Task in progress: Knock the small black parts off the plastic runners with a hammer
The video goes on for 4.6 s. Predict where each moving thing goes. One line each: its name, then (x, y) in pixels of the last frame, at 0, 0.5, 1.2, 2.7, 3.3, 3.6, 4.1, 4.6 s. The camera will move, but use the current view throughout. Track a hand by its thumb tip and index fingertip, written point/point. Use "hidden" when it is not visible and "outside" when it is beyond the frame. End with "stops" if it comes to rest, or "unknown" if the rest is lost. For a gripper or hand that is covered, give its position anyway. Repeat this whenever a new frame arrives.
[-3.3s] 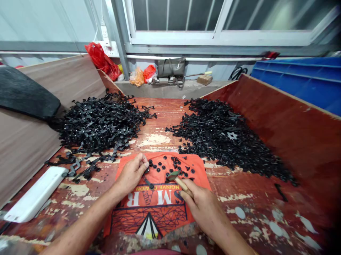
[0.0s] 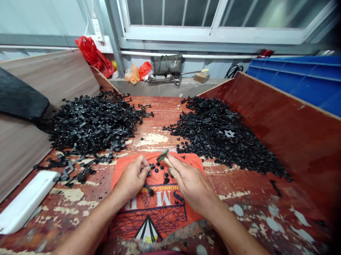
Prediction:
green-headed hammer with wooden handle: (166, 160) (158, 160) (167, 162) (170, 170) (160, 156) (157, 157) (150, 163) (157, 155)
black plastic runner with small parts: (148, 182) (148, 182) (153, 188) (144, 169) stops
left hand: (148, 167)/(148, 169) (148, 168)/(148, 169) (159, 180)/(151, 170) (147, 162)/(144, 166) (148, 161)/(145, 163) (148, 161)/(144, 162) stops
right hand: (173, 168)/(164, 155) (165, 170)/(157, 156) (160, 179)/(159, 174) (176, 179)/(166, 167) (166, 166)/(156, 151) (164, 167)/(155, 151) (160, 171)/(151, 156) (162, 165)/(154, 156)

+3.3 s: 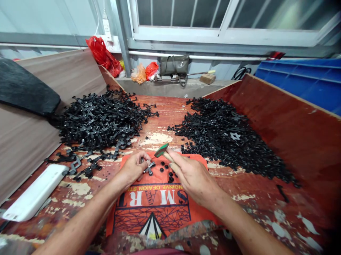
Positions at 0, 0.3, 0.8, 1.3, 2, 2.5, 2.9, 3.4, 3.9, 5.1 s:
green-headed hammer with wooden handle: (166, 154) (164, 155) (156, 162) (163, 154) (140, 163) (143, 171) (170, 190) (167, 195) (162, 171) (158, 158)
black plastic runner with small parts: (149, 168) (149, 168) (148, 168) (148, 168) (117, 188) (118, 192) (137, 187) (141, 186) (140, 186) (131, 192)
left hand: (154, 159)/(150, 161) (153, 159)/(149, 161) (153, 160)/(148, 162) (152, 159)/(147, 161) (121, 175)/(118, 178) (123, 178)/(120, 178) (143, 176)/(137, 176) (148, 174)/(140, 177) (146, 174)/(141, 177) (134, 173)/(134, 174)
right hand: (172, 165)/(162, 150) (170, 165)/(161, 150) (165, 170)/(156, 155) (168, 164)/(160, 154) (144, 169)/(145, 170) (148, 175)/(149, 175) (177, 200)/(165, 186) (175, 205)/(164, 190) (166, 186)/(157, 163) (163, 165)/(161, 165)

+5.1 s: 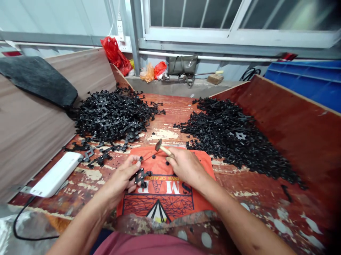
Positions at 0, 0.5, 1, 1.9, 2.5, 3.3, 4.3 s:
green-headed hammer with wooden handle: (166, 151) (150, 167) (172, 197) (159, 146) (174, 162) (158, 164) (189, 190)
black plastic runner with small parts: (141, 178) (119, 181) (143, 173) (138, 172) (148, 169) (146, 173) hidden
left hand: (144, 161)/(143, 163) (126, 167)/(129, 173) (148, 162)/(142, 173) (141, 163)/(136, 174) (151, 162)/(144, 173) (148, 162)/(145, 173) (162, 105)/(159, 103)
right hand: (170, 157)/(168, 158) (159, 165)/(157, 167) (183, 201)/(174, 201) (162, 153)/(161, 152) (178, 167)/(169, 159) (166, 169)/(159, 156) (198, 199)/(192, 196)

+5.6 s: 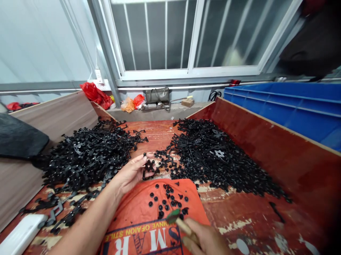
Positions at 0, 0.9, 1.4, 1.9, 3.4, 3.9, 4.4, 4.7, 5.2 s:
green-headed hammer with wooden handle: (180, 223) (164, 202) (154, 247) (153, 251) (157, 199) (163, 193) (154, 199) (169, 187) (173, 196)
black plastic runner with small parts: (150, 167) (155, 214) (149, 213) (141, 215) (146, 204) (145, 213) (144, 213) (140, 207) (146, 201)
left hand: (149, 158)/(153, 155) (151, 205)/(156, 194) (150, 217)/(146, 186) (147, 217)/(147, 199) (149, 200)/(147, 206) (145, 202)/(145, 201) (144, 202)/(144, 198) (142, 194)/(140, 196) (149, 188)/(150, 188)
right hand: (185, 238)/(182, 237) (166, 211)/(168, 220) (171, 248)/(162, 252) (171, 250)/(161, 252) (165, 212)/(154, 194) (168, 203)/(159, 187) (162, 208)/(153, 193) (172, 197)/(164, 184) (179, 203)/(169, 191)

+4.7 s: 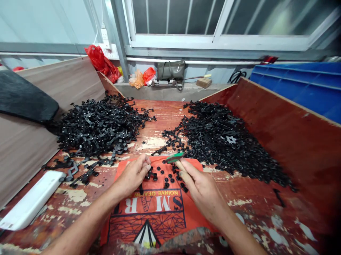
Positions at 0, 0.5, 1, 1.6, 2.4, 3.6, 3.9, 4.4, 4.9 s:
green-headed hammer with wooden handle: (178, 163) (180, 171) (172, 165) (166, 157) (185, 168) (173, 164) (166, 162) (173, 158) (185, 169)
black plastic runner with small parts: (148, 176) (153, 172) (153, 172) (154, 177) (152, 171) (153, 171) (154, 172) (148, 170) (143, 190)
left hand: (150, 166)/(148, 168) (157, 162)/(158, 162) (156, 162)/(157, 164) (159, 163)/(151, 156) (157, 163)/(150, 165) (158, 163)/(154, 165) (158, 164)/(153, 166) (150, 157)/(149, 149) (150, 165)/(144, 180)
right hand: (181, 171)/(174, 160) (186, 178)/(176, 166) (177, 172)/(169, 161) (162, 173)/(156, 164) (191, 178)/(182, 167) (179, 174)/(171, 157) (172, 171)/(163, 157) (178, 169)/(170, 154) (188, 177)/(180, 163)

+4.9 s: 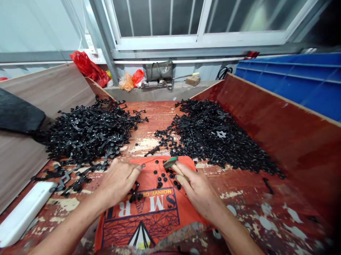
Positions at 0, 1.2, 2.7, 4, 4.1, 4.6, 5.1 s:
green-headed hammer with wooden handle: (175, 167) (172, 169) (173, 170) (163, 149) (161, 156) (161, 157) (188, 162)
black plastic runner with small parts: (135, 191) (149, 178) (148, 164) (154, 167) (153, 169) (154, 170) hidden
left hand: (140, 166)/(136, 181) (151, 169)/(143, 179) (142, 156)/(146, 155) (153, 159)/(148, 169) (153, 159)/(149, 170) (155, 160)/(151, 171) (88, 89)/(78, 86)
right hand: (178, 175)/(170, 162) (178, 176)/(168, 164) (178, 179)/(169, 165) (171, 158)/(163, 145) (168, 161)/(161, 149) (167, 162)/(160, 150) (194, 169)/(187, 158)

